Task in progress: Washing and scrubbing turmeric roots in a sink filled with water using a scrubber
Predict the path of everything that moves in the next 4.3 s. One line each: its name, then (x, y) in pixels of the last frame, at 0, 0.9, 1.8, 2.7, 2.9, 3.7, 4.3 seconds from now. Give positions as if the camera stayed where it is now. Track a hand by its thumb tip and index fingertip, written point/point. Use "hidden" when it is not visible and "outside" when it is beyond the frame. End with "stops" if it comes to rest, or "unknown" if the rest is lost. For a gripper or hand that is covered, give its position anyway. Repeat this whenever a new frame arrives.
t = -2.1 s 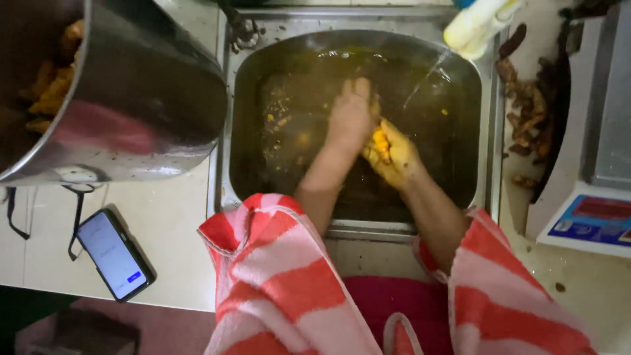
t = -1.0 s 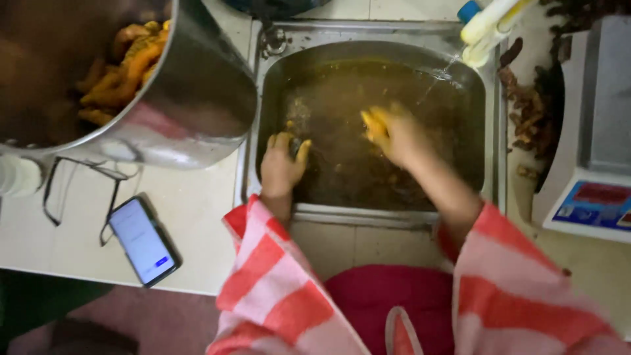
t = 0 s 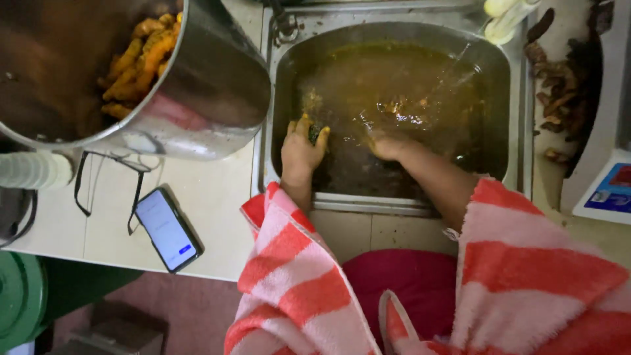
steel wool scrubber: (314, 133) (318, 134) (319, 133) (324, 132) (323, 136) (360, 106) (370, 116)
long knobby turmeric root: hidden hidden hidden (407, 135) (398, 135) (411, 124) (389, 120)
left hand: (327, 129)/(311, 121) (330, 131)/(314, 124) (333, 129)/(319, 124) (336, 133)/(322, 125) (337, 137)/(323, 129) (380, 102)/(372, 97) (387, 120)/(376, 105)
right hand: (363, 141)/(366, 138) (379, 140)/(370, 148) (355, 154)/(357, 148) (402, 120)/(384, 133) (387, 144)/(403, 125) (414, 114)/(409, 123) (406, 112)/(394, 109)

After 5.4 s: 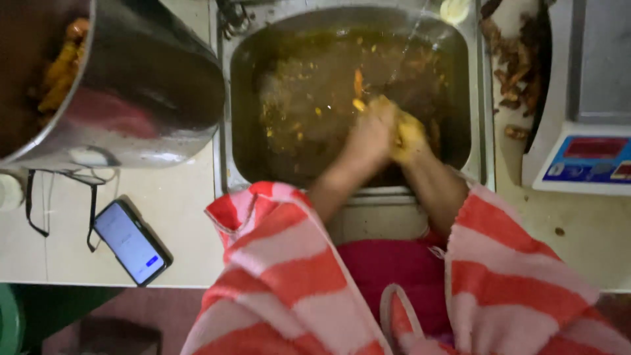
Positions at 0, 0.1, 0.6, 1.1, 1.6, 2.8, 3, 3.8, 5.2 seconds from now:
steel wool scrubber: hidden hidden (338, 119) (351, 88) hidden hidden hidden (355, 95) (330, 108)
long knobby turmeric root: (387, 128) (390, 130) (395, 111) (371, 119) (365, 126) (358, 130) (356, 131) (374, 125) (363, 127)
left hand: (398, 119)/(393, 109) (388, 112)/(386, 102) (347, 126)/(340, 115) (364, 87)/(343, 77) (355, 97)/(345, 83) (369, 115)/(359, 105) (358, 96)/(345, 88) (368, 101)/(358, 87) (342, 113)/(337, 98)
right hand: (384, 95)/(380, 110) (391, 103)/(385, 112) (410, 100)/(402, 96) (370, 109)/(364, 103) (362, 126)/(361, 111) (363, 126)/(362, 110) (358, 129)/(356, 114) (372, 109)/(362, 107) (366, 135)/(367, 123)

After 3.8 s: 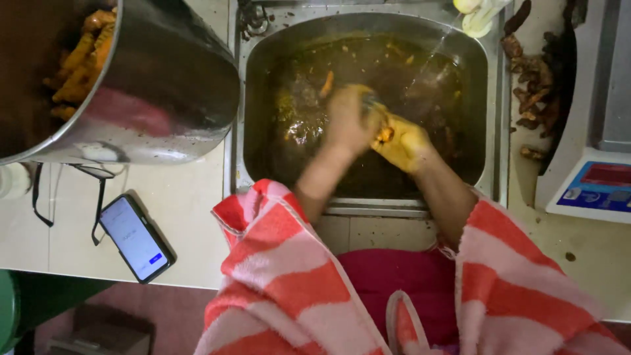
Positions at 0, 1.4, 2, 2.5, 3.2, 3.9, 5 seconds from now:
steel wool scrubber: (368, 103) (341, 113) (347, 114) (352, 115) (356, 110) (359, 105) (383, 99)
long knobby turmeric root: (385, 133) (372, 134) (376, 142) (374, 132) (375, 124) (376, 116) hidden
left hand: (380, 109)/(370, 94) (353, 119)/(348, 103) (371, 116)/(360, 117) (368, 111)/(363, 106) (359, 133)/(340, 108) (369, 102)/(360, 95) (382, 103)/(371, 76)
right hand: (383, 117)/(374, 115) (374, 142)/(377, 131) (360, 143)/(360, 140) (364, 137)/(361, 131) (370, 147)/(371, 139) (377, 124)/(377, 126) (376, 126)/(374, 125)

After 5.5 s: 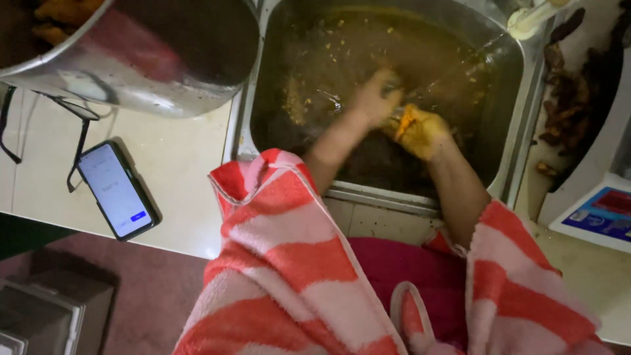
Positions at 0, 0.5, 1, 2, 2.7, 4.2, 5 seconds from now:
steel wool scrubber: (388, 91) (404, 135) (358, 126) (350, 160) (313, 118) (385, 83) hidden
long knobby turmeric root: (405, 121) (425, 102) (381, 102) (372, 93) (325, 31) hidden hidden
curved orange turmeric root: hidden hidden hidden hidden hidden (394, 108) (456, 83)
left hand: (399, 95)/(397, 83) (405, 147)/(405, 125) (370, 131)/(370, 113) (360, 126)/(387, 129) (313, 64)/(341, 83) (384, 76)/(378, 68) (444, 68)/(440, 62)
right hand: (405, 108)/(404, 115) (429, 96)/(416, 90) (395, 91)/(391, 79) (410, 98)/(422, 91) (416, 110)/(430, 83) (386, 114)/(387, 100) (449, 81)/(440, 75)

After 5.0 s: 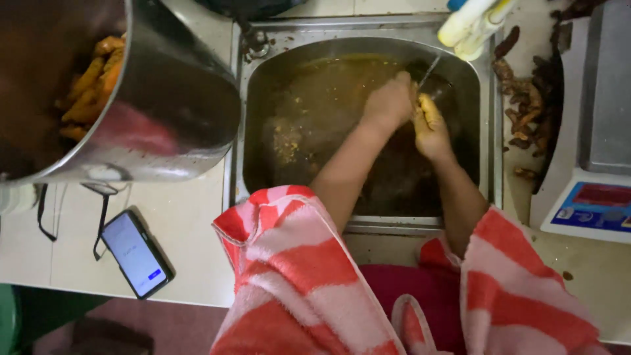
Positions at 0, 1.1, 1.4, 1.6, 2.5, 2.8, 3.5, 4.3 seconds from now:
steel wool scrubber: hidden hidden hidden hidden (381, 94) (410, 120) (390, 125) hidden
curved orange turmeric root: (422, 105) (408, 115) (403, 117) (403, 117) (405, 119) (415, 119) (404, 116) (407, 116)
left hand: (409, 93)/(405, 88) (354, 124)/(342, 99) (385, 95)/(369, 79) (410, 128)/(405, 111) (394, 99)/(382, 82) (412, 127)/(401, 114) (402, 132)/(388, 114) (379, 140)/(378, 125)
right hand: (416, 104)/(406, 100) (405, 106)/(413, 101) (430, 91)/(392, 92) (426, 94)/(393, 101) (414, 99)/(395, 104) (405, 96)/(406, 112) (415, 107)/(406, 101) (420, 103)/(423, 95)

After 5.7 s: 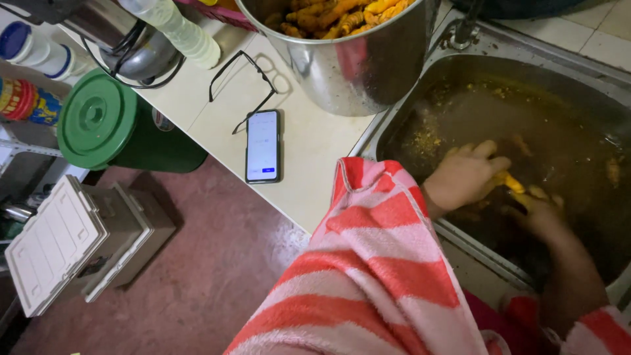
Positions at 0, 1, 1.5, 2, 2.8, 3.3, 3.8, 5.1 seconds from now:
steel wool scrubber: hidden hidden hidden hidden (519, 156) hidden hidden (541, 183)
curved orange turmeric root: (511, 182) (514, 154) hidden hidden hidden hidden hidden hidden
left hand: (500, 179)/(507, 164) (497, 155)/(507, 130) (473, 26)/outside unknown
right hand: (505, 210)/(507, 193) (518, 246)/(521, 199) (500, 221)/(506, 200) (516, 204)/(522, 198) (558, 177)/(548, 161) (549, 175)/(548, 164) (543, 173)/(536, 169) (548, 165)/(548, 155)

